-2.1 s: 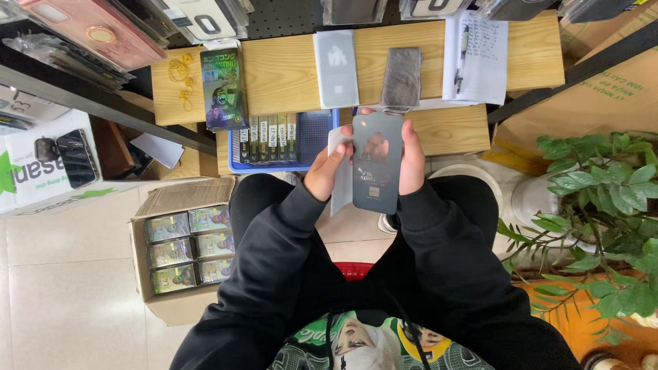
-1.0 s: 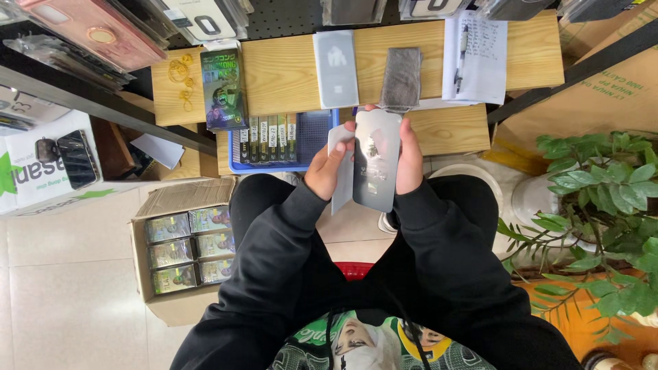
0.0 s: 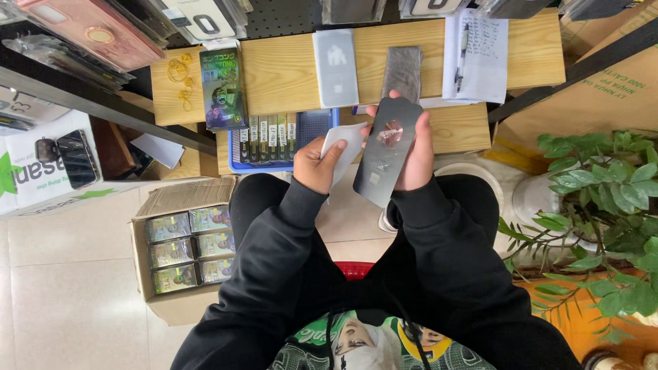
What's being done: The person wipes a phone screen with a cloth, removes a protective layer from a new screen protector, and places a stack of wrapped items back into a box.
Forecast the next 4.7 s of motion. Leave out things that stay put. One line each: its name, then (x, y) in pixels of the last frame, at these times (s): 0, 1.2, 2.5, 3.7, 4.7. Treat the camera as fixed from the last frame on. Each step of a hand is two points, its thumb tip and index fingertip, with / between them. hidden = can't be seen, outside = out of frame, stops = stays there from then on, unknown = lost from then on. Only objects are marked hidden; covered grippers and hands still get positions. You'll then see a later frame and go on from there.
dark glass screen protector: (387, 152) (392, 137) (408, 126) (385, 131) (293, 133)
white translucent protector sleeve: (342, 152) (342, 143) (342, 152) (357, 161) (314, 165)
left hand: (344, 141)/(341, 152) (348, 147)/(340, 148) (343, 149)/(346, 144) (374, 167)/(371, 139) (306, 155)/(333, 127)
right hand: (427, 111)/(390, 94) (442, 109)/(428, 94) (462, 108)/(454, 92) (383, 132)/(404, 102) (342, 168)/(344, 176)

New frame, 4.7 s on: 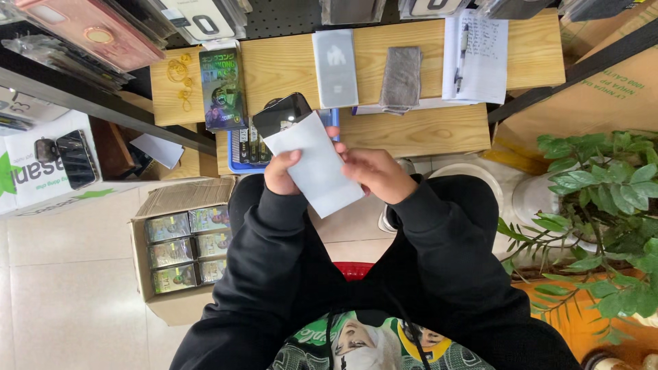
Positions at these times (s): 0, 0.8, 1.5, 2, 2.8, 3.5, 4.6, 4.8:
white translucent protector sleeve: (314, 164) (323, 130) (345, 131) (345, 132) (340, 132) (341, 131) (344, 137) (335, 127)
left hand: (305, 154)/(333, 126) (309, 129)/(305, 119) (341, 140)/(308, 134) (339, 141)/(307, 137) (325, 130)/(305, 127) (311, 129)/(305, 127) (305, 131)/(313, 140) (290, 132)/(303, 138)
right hand: (341, 167)/(344, 176) (347, 152)/(354, 150) (349, 137)/(386, 122) (351, 137)/(388, 131) (368, 124)/(376, 126) (379, 121)/(380, 128) (374, 125)/(378, 138) (378, 120)/(394, 96)

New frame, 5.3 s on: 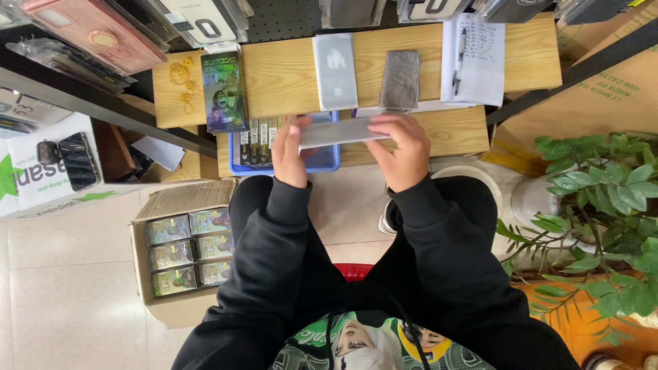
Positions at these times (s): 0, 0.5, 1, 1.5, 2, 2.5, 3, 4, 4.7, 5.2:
white translucent protector sleeve: (344, 133) (343, 138) (350, 143) (345, 143) (345, 142) (343, 142) (344, 140) (343, 134) (332, 123) (336, 124)
left hand: (289, 127)/(305, 119) (338, 142)/(299, 115) (341, 145)/(312, 139) (346, 145)/(316, 138) (344, 146)/(312, 141) (329, 132)/(313, 133) (324, 136)/(310, 136) (302, 137)/(297, 121) (309, 135)/(321, 122) (332, 145)/(331, 134)
right hand: (364, 132)/(369, 132) (362, 140)/(373, 131) (364, 132)/(384, 104) (352, 142)/(378, 108) (350, 142)/(380, 108) (356, 140)/(379, 115) (358, 137)/(381, 122) (384, 128)/(385, 132) (340, 156)/(331, 150) (360, 141)/(361, 145)

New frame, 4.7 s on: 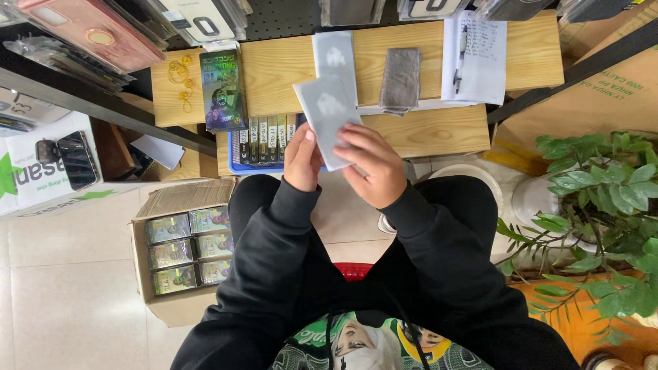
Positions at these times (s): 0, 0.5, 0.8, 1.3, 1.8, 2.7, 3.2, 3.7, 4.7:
white translucent protector sleeve: (332, 121) (337, 122) (321, 131) (322, 129) (344, 127) (341, 131) (328, 127) (365, 91) (339, 66)
left hand: (310, 133)/(322, 120) (332, 143)/(332, 132) (336, 146)/(337, 125) (327, 145)/(331, 127) (338, 144)/(331, 144) (342, 147)/(335, 145) (329, 136)/(323, 135) (338, 143)/(322, 123) (354, 160)/(348, 147)
right hand: (340, 154)/(331, 149) (361, 139)/(361, 144) (333, 159)/(336, 152) (339, 152)/(340, 150) (352, 140)/(360, 148) (359, 138)/(356, 145) (339, 153)/(345, 150) (373, 110)/(370, 111) (357, 102)/(358, 82)

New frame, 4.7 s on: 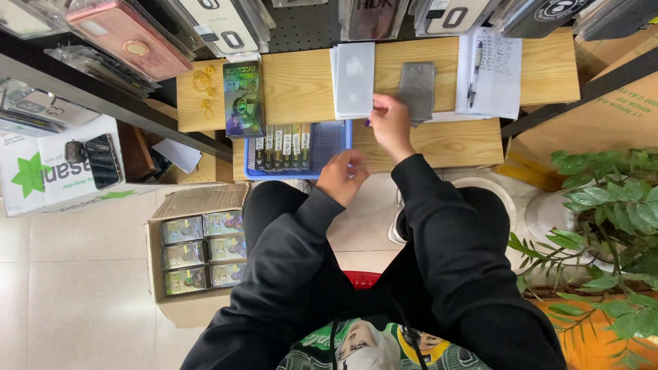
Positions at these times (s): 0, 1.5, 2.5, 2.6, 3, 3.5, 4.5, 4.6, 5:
stack of white-sleeved screen protectors: (335, 84) (331, 98) (282, 150) (283, 146) (349, 132) (357, 123) (360, 105) (356, 108) (370, 99)
left hand: (369, 170)/(362, 157) (344, 103)/(331, 99) (324, 151)/(344, 113) (346, 143)/(353, 113) (363, 158)/(355, 124) (350, 146)/(345, 119) (336, 132)/(339, 113) (344, 131)/(340, 113) (325, 125)/(330, 112)
right hand: (372, 113)/(374, 95) (357, 115)/(360, 91) (402, 101)/(402, 102) (398, 97)/(394, 110) (367, 139)/(376, 143) (377, 132)/(381, 139) (403, 104)/(402, 104) (391, 110)/(391, 111) (410, 103)/(410, 100)

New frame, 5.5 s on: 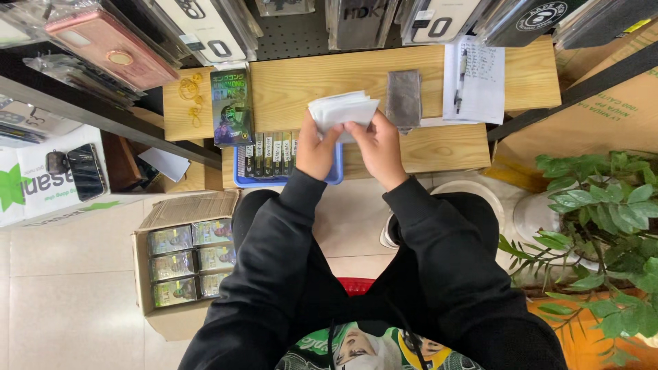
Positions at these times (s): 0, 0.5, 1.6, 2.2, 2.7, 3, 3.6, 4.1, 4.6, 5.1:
stack of white-sleeved screen protectors: (343, 112) (340, 93) (339, 104) (325, 107) (343, 109) (357, 123) (373, 158) (369, 170) (422, 133) (399, 144)
green holographic screen protector box: (232, 108) (232, 108) (232, 108) (232, 108) (232, 108) (224, 99) (333, 157) (327, 177) (342, 166) (349, 173)
left hand: (338, 122)/(331, 108) (337, 103)/(323, 80) (353, 112)/(314, 82) (351, 115)/(296, 82) (324, 103)/(286, 68) (252, 121)/(216, 101) (352, 194)/(317, 147) (336, 170)/(325, 135) (336, 173)/(331, 144) (346, 180)/(336, 160)
right hand: (348, 120)/(352, 116) (343, 102)/(359, 80) (352, 111)/(350, 105) (340, 121)/(341, 122) (336, 122)/(349, 134) (346, 133)/(355, 139) (367, 163)/(368, 156) (359, 178)/(365, 178) (420, 138)/(419, 120) (393, 155)/(398, 132)

